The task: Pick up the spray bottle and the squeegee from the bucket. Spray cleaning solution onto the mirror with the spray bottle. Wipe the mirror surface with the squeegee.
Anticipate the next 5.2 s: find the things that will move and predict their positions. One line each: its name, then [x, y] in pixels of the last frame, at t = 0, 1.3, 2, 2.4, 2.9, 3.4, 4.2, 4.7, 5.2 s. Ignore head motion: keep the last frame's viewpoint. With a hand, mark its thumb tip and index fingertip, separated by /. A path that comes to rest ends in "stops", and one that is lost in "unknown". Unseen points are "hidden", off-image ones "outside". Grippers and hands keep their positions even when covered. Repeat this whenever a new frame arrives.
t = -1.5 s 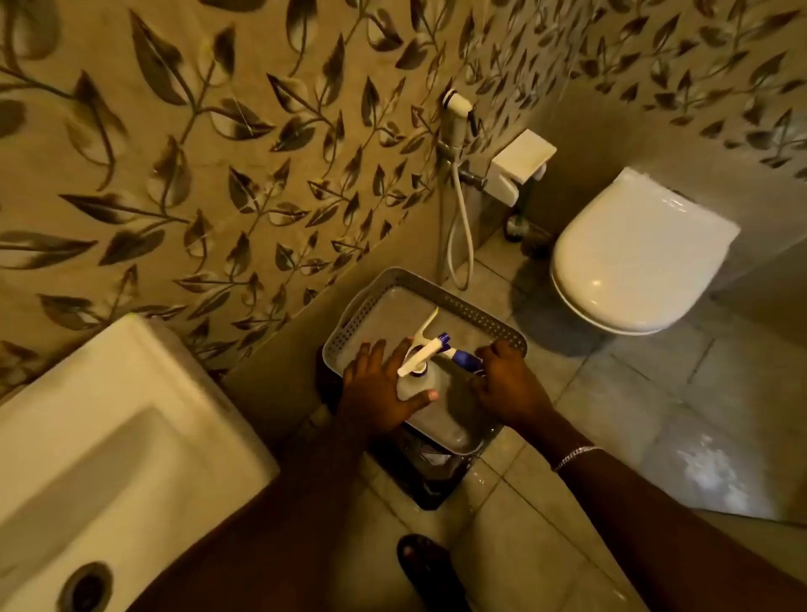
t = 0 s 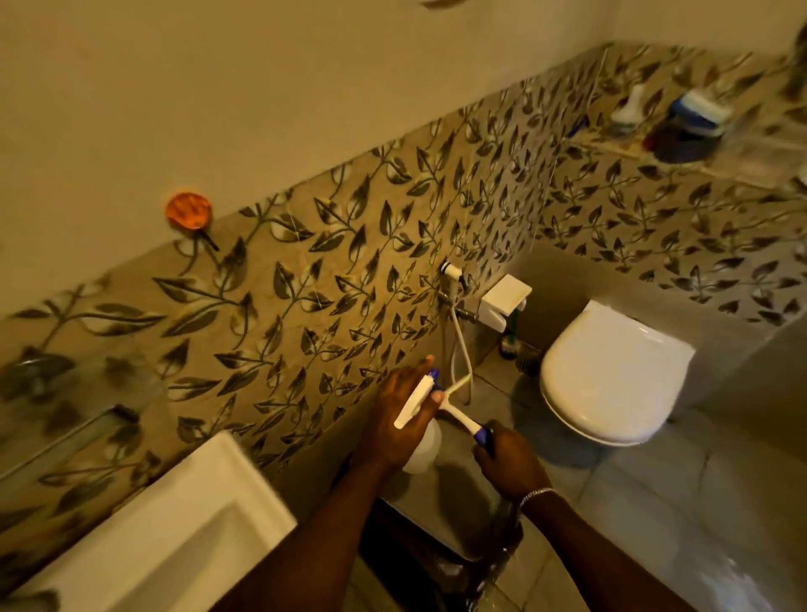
white squeegee with blue handle: [456, 413] hidden hidden hidden hidden hidden hidden outside outside

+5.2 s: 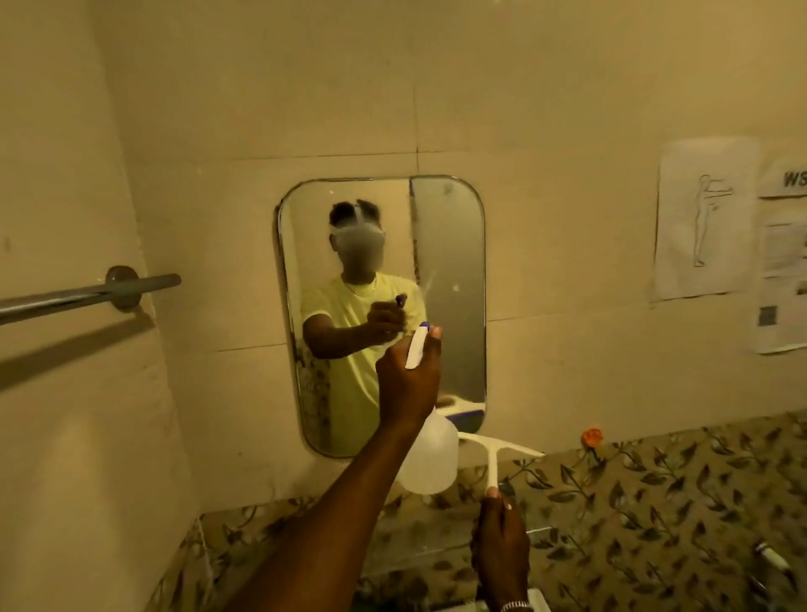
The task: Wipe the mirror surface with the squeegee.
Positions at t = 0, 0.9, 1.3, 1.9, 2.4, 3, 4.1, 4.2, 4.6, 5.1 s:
white spray bottle with blue nozzle: [429, 439] [419, 591] [396, 596] [379, 598] [385, 571] [389, 561] [348, 586] [344, 585] [341, 580] [329, 600]
white squeegee with blue handle: [492, 463] [443, 218] [403, 203] [442, 474] [464, 240] [468, 264] [410, 206] [406, 203] [393, 251] [425, 493]
left hand: [435, 330]/[436, 343] [407, 485]/[417, 509] [384, 493]/[392, 514] [366, 493]/[378, 507] [371, 473]/[381, 496] [376, 463]/[385, 486] [332, 485]/[344, 507] [329, 483]/[340, 500] [326, 478]/[338, 496] [315, 495]/[326, 509]
right hand: [495, 486]/[475, 498] [452, 239]/[433, 261] [409, 214]/[396, 236] [446, 497]/[435, 520] [472, 260]/[456, 280] [474, 282]/[462, 307] [418, 219]/[400, 245] [411, 218]/[396, 243] [400, 274]/[388, 289] [430, 514]/[415, 549]

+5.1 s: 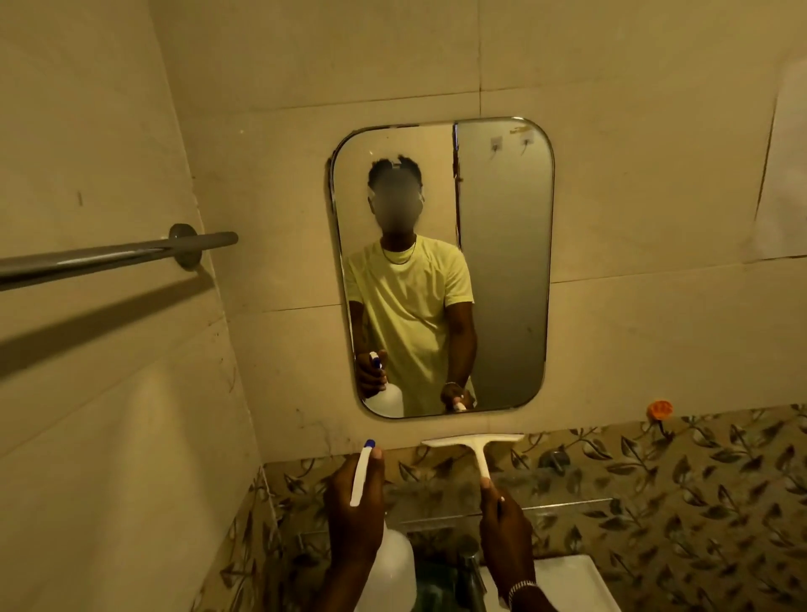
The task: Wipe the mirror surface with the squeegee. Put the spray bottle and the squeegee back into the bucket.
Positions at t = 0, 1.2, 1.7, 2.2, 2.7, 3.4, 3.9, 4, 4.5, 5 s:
white spray bottle with blue nozzle: [391, 553] [356, 548] [358, 554] [400, 536] [411, 525] [404, 551] [403, 540] [404, 526] [449, 514] [626, 529]
white squeegee with blue handle: [480, 458] [385, 248] [422, 453] [450, 225] [526, 163] [521, 439] [476, 387] [474, 366] [518, 386] [744, 519]
left hand: [374, 454]/[385, 467] [336, 451]/[347, 461] [341, 462]/[350, 469] [383, 443]/[394, 456] [391, 437]/[401, 453] [385, 458]/[390, 461] [385, 448]/[392, 451] [388, 429]/[399, 439] [437, 422]/[445, 436] [653, 489]/[657, 495]
right hand: [487, 479]/[470, 510] [387, 279]/[377, 290] [423, 479]/[412, 491] [471, 257]/[457, 269] [540, 185]/[525, 214] [529, 463]/[510, 492] [494, 423]/[476, 453] [491, 405]/[475, 434] [529, 430]/[506, 454] [745, 599]/[747, 564]

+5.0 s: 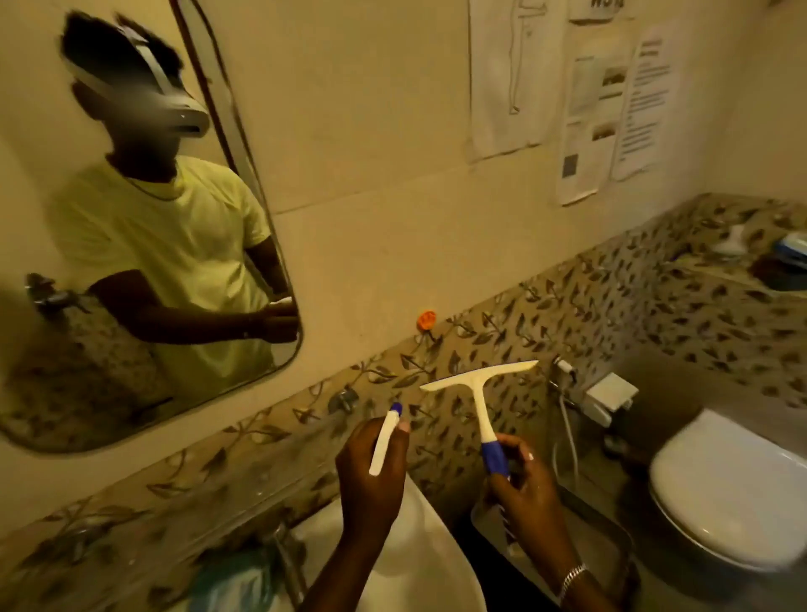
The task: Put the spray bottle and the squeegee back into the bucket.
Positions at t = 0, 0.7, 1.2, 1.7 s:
white spray bottle with blue nozzle: [382, 473] [566, 529] [561, 539] [560, 543]
white squeegee with blue handle: [482, 408] [587, 498] [558, 523] [555, 522]
left hand: [402, 422]/[408, 424] [564, 519]/[551, 513] [558, 532]/[551, 525] [565, 540]/[559, 533]
right hand: [485, 475]/[485, 445] [617, 546]/[617, 524] [593, 546]/[585, 531] [587, 541]/[583, 528]

